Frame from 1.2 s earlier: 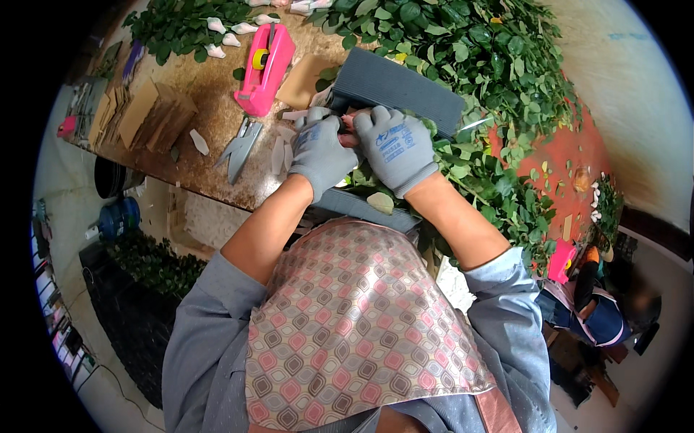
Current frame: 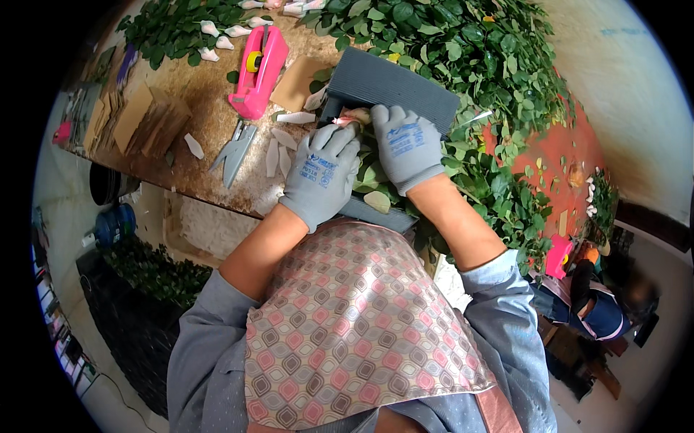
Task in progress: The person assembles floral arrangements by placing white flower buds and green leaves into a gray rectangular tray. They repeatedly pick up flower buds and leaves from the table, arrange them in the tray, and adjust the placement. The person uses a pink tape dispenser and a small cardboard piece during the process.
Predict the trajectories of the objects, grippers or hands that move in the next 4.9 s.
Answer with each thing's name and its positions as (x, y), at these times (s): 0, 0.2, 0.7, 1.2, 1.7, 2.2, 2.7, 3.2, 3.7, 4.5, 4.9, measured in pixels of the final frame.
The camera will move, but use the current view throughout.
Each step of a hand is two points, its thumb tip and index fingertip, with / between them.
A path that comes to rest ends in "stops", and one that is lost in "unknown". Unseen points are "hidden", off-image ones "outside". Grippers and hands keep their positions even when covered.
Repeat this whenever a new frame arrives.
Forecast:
bunch of leafy rose stems: (453, 173) (454, 172) (458, 175) (454, 171) (451, 167) (446, 174) (448, 180) (445, 180) (419, 171) (435, 182) (435, 181)
left hand: (351, 163)/(355, 145) (350, 163)/(352, 150) (351, 164)/(350, 157) (354, 165)/(354, 153) (353, 167)/(348, 163) (348, 168)/(347, 157) (350, 161)/(355, 138) (358, 158)/(368, 124) (365, 168)/(371, 126) unknown
right hand: (382, 127)/(383, 118) (375, 124)/(379, 118) (372, 119)/(380, 110) (371, 125)/(370, 109) (365, 124)/(366, 113) (355, 131)/(360, 117) (363, 139)/(370, 97) (376, 140)/(385, 99) (428, 166)/(441, 135) (460, 204)/(482, 175) (464, 202)/(483, 176)

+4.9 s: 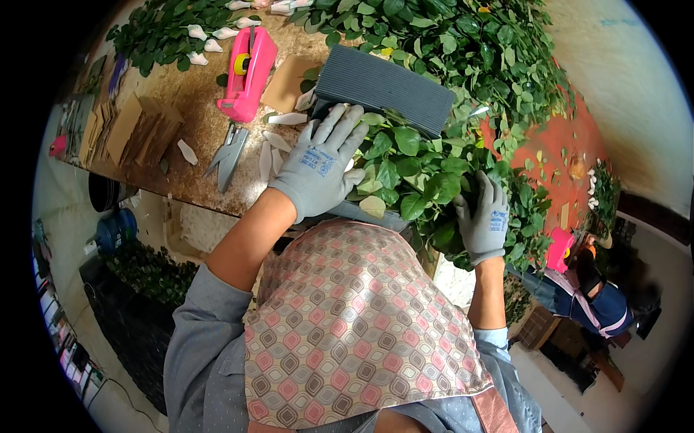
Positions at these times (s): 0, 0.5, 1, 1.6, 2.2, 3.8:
bunch of leafy rose stems: (432, 179) (436, 176) (445, 167) (460, 177) (447, 179) (459, 183)
right hand: (461, 199)/(480, 173) (483, 193)/(490, 171) (487, 170)/(491, 153) (382, 154)/(390, 114) (339, 157)/(348, 112) (326, 157)/(340, 116)

